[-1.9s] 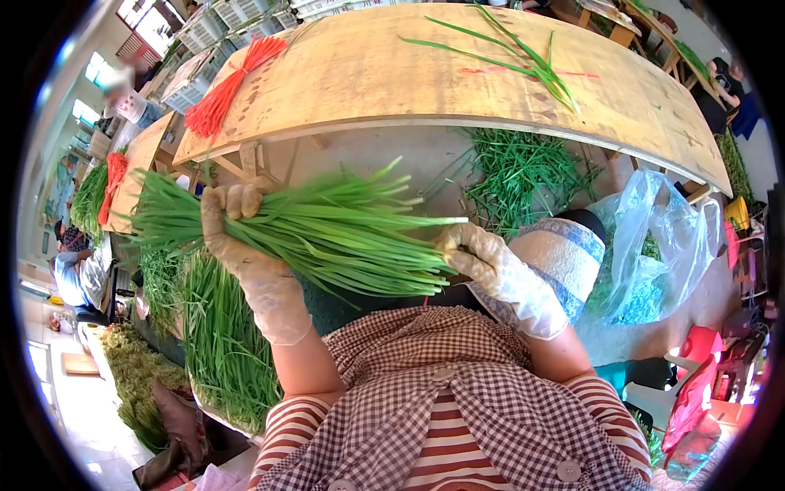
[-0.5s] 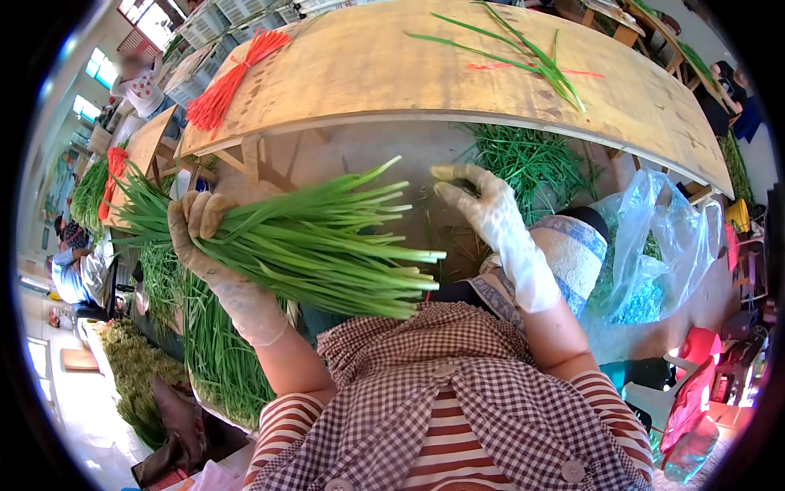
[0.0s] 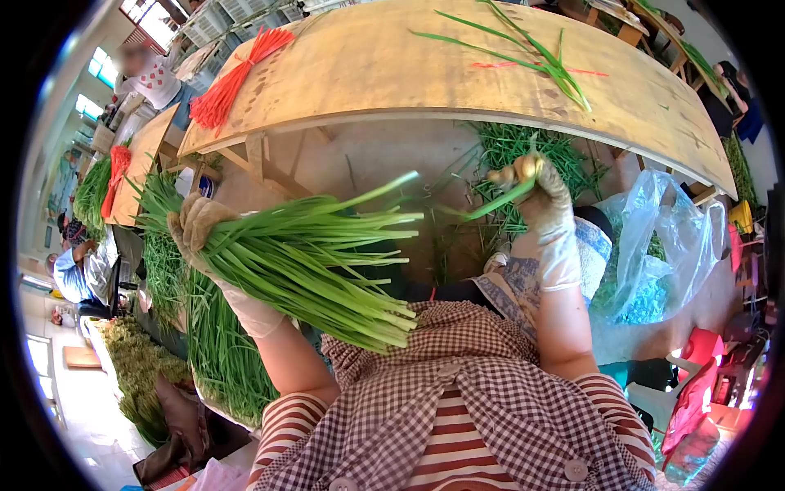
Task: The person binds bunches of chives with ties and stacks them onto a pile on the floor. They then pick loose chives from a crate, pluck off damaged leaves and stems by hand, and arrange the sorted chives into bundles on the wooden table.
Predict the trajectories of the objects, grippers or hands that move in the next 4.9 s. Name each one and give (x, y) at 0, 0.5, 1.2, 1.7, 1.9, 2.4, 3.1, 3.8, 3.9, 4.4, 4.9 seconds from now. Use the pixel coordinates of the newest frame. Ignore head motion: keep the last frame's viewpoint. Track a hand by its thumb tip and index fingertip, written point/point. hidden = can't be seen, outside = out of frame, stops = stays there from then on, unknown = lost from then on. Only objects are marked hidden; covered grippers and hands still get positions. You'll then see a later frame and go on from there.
large bunch of green chives: (288, 258) (292, 254) (301, 253) (288, 249) (288, 245) (291, 239) (313, 145) (305, 102) (312, 100) (301, 94) (319, 116)
left hand: (173, 214)/(184, 225) (167, 224)/(182, 237) (166, 241)/(182, 255) (176, 232)/(184, 241) (184, 233)/(186, 231) (222, 237)/(234, 217) (224, 169)/(212, 159) (177, 153)/(191, 129) (177, 150)/(195, 123) (177, 135)/(196, 114) (196, 126)/(197, 105)
right hand: (516, 182)/(507, 171) (440, 234)/(432, 219) (453, 229)/(447, 217) (509, 207)/(501, 208) (522, 186)/(522, 177) (404, 201)/(387, 184) (416, 202)/(410, 188) (392, 245)/(381, 232) (342, 258)/(330, 231) (449, 214)/(450, 203) (402, 204)/(393, 166)

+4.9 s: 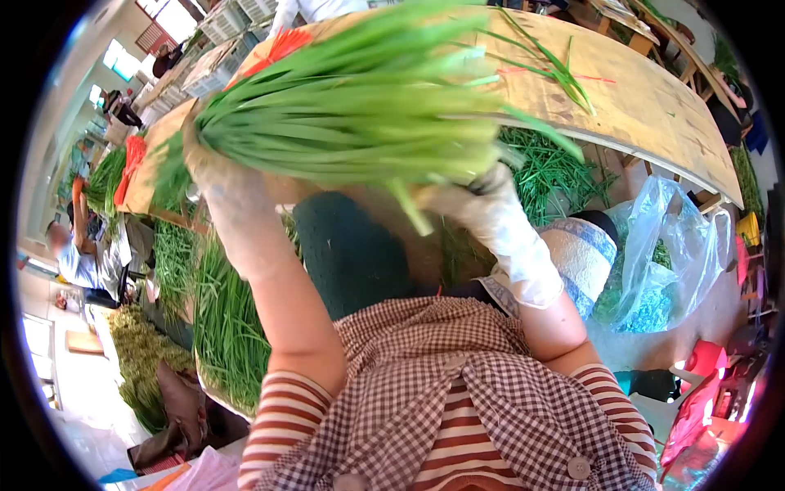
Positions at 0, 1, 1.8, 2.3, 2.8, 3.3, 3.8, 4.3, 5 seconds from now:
large bunch of green chives: (337, 110) (324, 226) (315, 202) (314, 206) (315, 209) (333, 211) (325, 212) (299, 213) (315, 217)
left hand: (221, 113)/(222, 95) (244, 174)/(254, 171) (214, 174)/(225, 188) (210, 188)/(222, 190) (214, 183)/(228, 195) (230, 171)/(243, 182) (215, 178)/(226, 190) (197, 210)/(205, 208) (221, 208)/(225, 196)
right hand: (411, 192)/(404, 158) (440, 184)/(432, 175) (444, 236)/(436, 224) (452, 197)/(451, 178) (419, 213)/(416, 203) (422, 211)/(412, 196) (462, 210)/(457, 203) (511, 181)/(506, 168) (413, 236)/(408, 220)

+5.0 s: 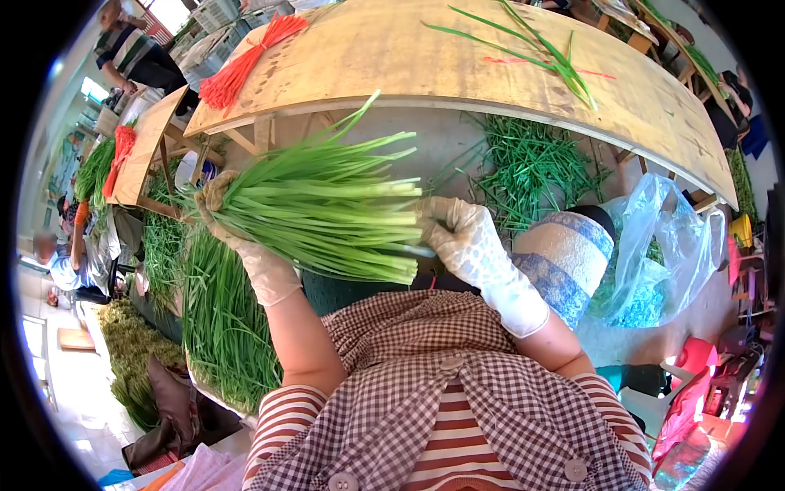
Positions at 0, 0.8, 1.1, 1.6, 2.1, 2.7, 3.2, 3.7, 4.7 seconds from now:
large bunch of green chives: (307, 206) (292, 210) (312, 206) (298, 206) (304, 190) (321, 194) (303, 187) (302, 191) (310, 197)
left hand: (209, 197)/(213, 185) (209, 214)/(217, 188) (215, 200)/(225, 190) (197, 187)/(209, 192) (204, 191)/(215, 189) (224, 182)/(234, 186) (197, 186)/(209, 194) (187, 193)/(200, 202) (198, 191)/(210, 200)
right hand: (412, 226)/(406, 210) (537, 177)/(532, 174) (427, 246)/(425, 230) (522, 222)/(513, 212) (432, 216)/(430, 189) (403, 232)/(399, 223) (507, 208)/(512, 199) (427, 244)/(422, 214) (441, 221)/(437, 195)

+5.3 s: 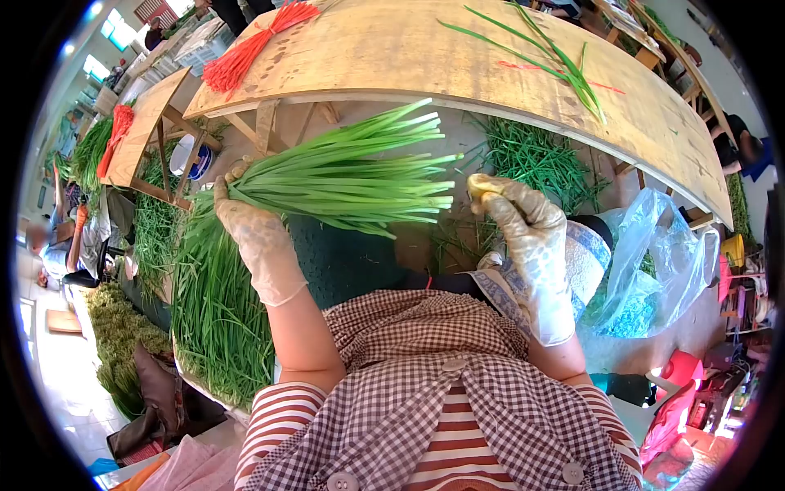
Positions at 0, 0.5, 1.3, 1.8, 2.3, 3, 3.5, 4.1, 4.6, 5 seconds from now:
large bunch of green chives: (325, 179) (316, 186) (293, 183) (308, 186) (310, 178) (299, 233) (291, 160) (375, 30) stops
left hand: (221, 177)/(231, 175) (205, 176)/(222, 184) (183, 181)/(197, 189) (200, 175)/(215, 182) (197, 179)/(213, 180) (156, 193)/(171, 194) (211, 47)/(222, 53) (272, 24)/(260, 32) (324, 87)/(334, 91) (350, 95)/(359, 96)
right hand: (485, 197)/(479, 186) (418, 244)/(415, 235) (478, 236)/(475, 218) (453, 255)/(452, 246) (439, 230)/(436, 210) (488, 196)/(486, 166) (382, 229)/(370, 135) (444, 36)/(452, 22) (358, 90)/(370, 88) (367, 98)/(381, 99)

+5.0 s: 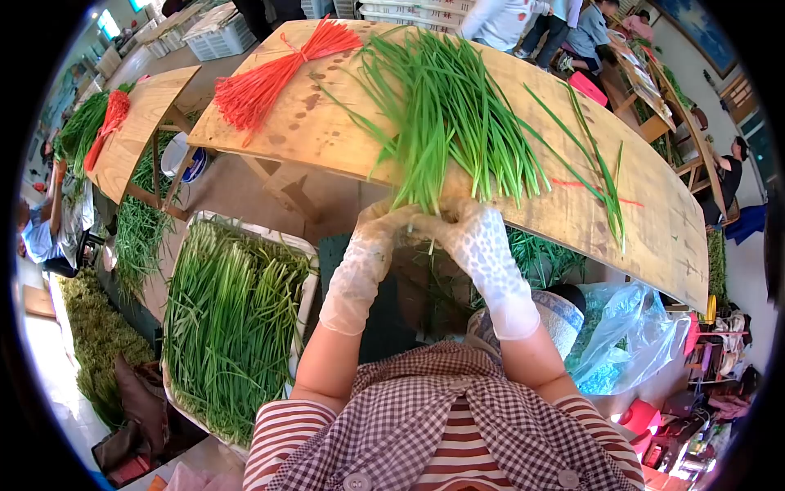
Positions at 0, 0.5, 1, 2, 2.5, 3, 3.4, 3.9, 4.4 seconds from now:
left hand: (409, 205)/(416, 204) (400, 198)/(407, 207) (410, 190)/(420, 192) (418, 190)/(430, 199) (433, 194)/(438, 201) (436, 198)/(437, 211) (360, 178)/(352, 174) (406, 213)/(408, 211) (389, 237)/(397, 230)
right hand: (432, 222)/(442, 219) (421, 211)/(443, 205) (453, 238)/(438, 249) (451, 236)/(457, 235) (447, 230)/(454, 218) (457, 290)/(454, 280) (429, 226)/(411, 226) (424, 217)/(412, 225) (416, 204)/(401, 207)

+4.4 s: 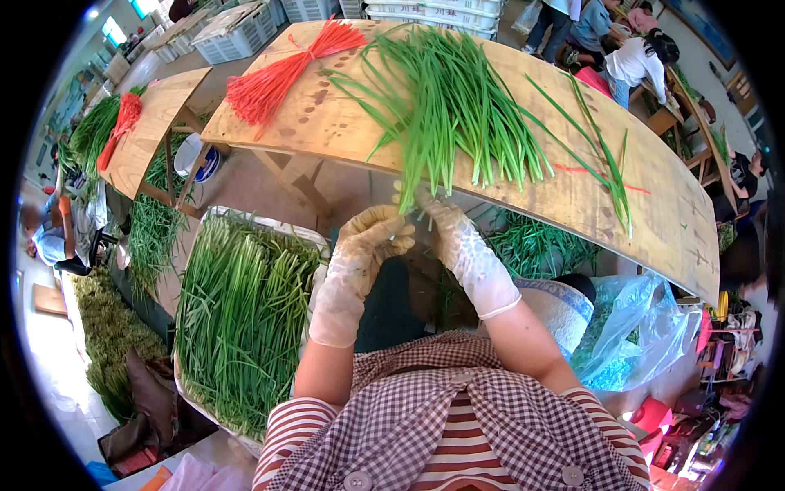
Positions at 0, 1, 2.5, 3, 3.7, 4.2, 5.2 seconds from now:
small bunch of green chives: hidden hidden (371, 127) (378, 151) (364, 143) (354, 143) (399, 152)
few chive stalks: hidden hidden hidden (438, 154) (438, 154) (438, 154) (453, 195)
left hand: (393, 219)/(401, 213) (368, 189)/(355, 177) (415, 171)/(411, 170) (419, 195)/(412, 187) (402, 192)/(405, 189) (389, 187)/(394, 191) (437, 209)/(442, 207)
right hand: (419, 188)/(405, 192) (435, 180)/(427, 187) (475, 209)/(475, 209) (466, 263)/(466, 257) (452, 187)/(453, 191) (472, 263)/(482, 264) (462, 246)/(444, 262)

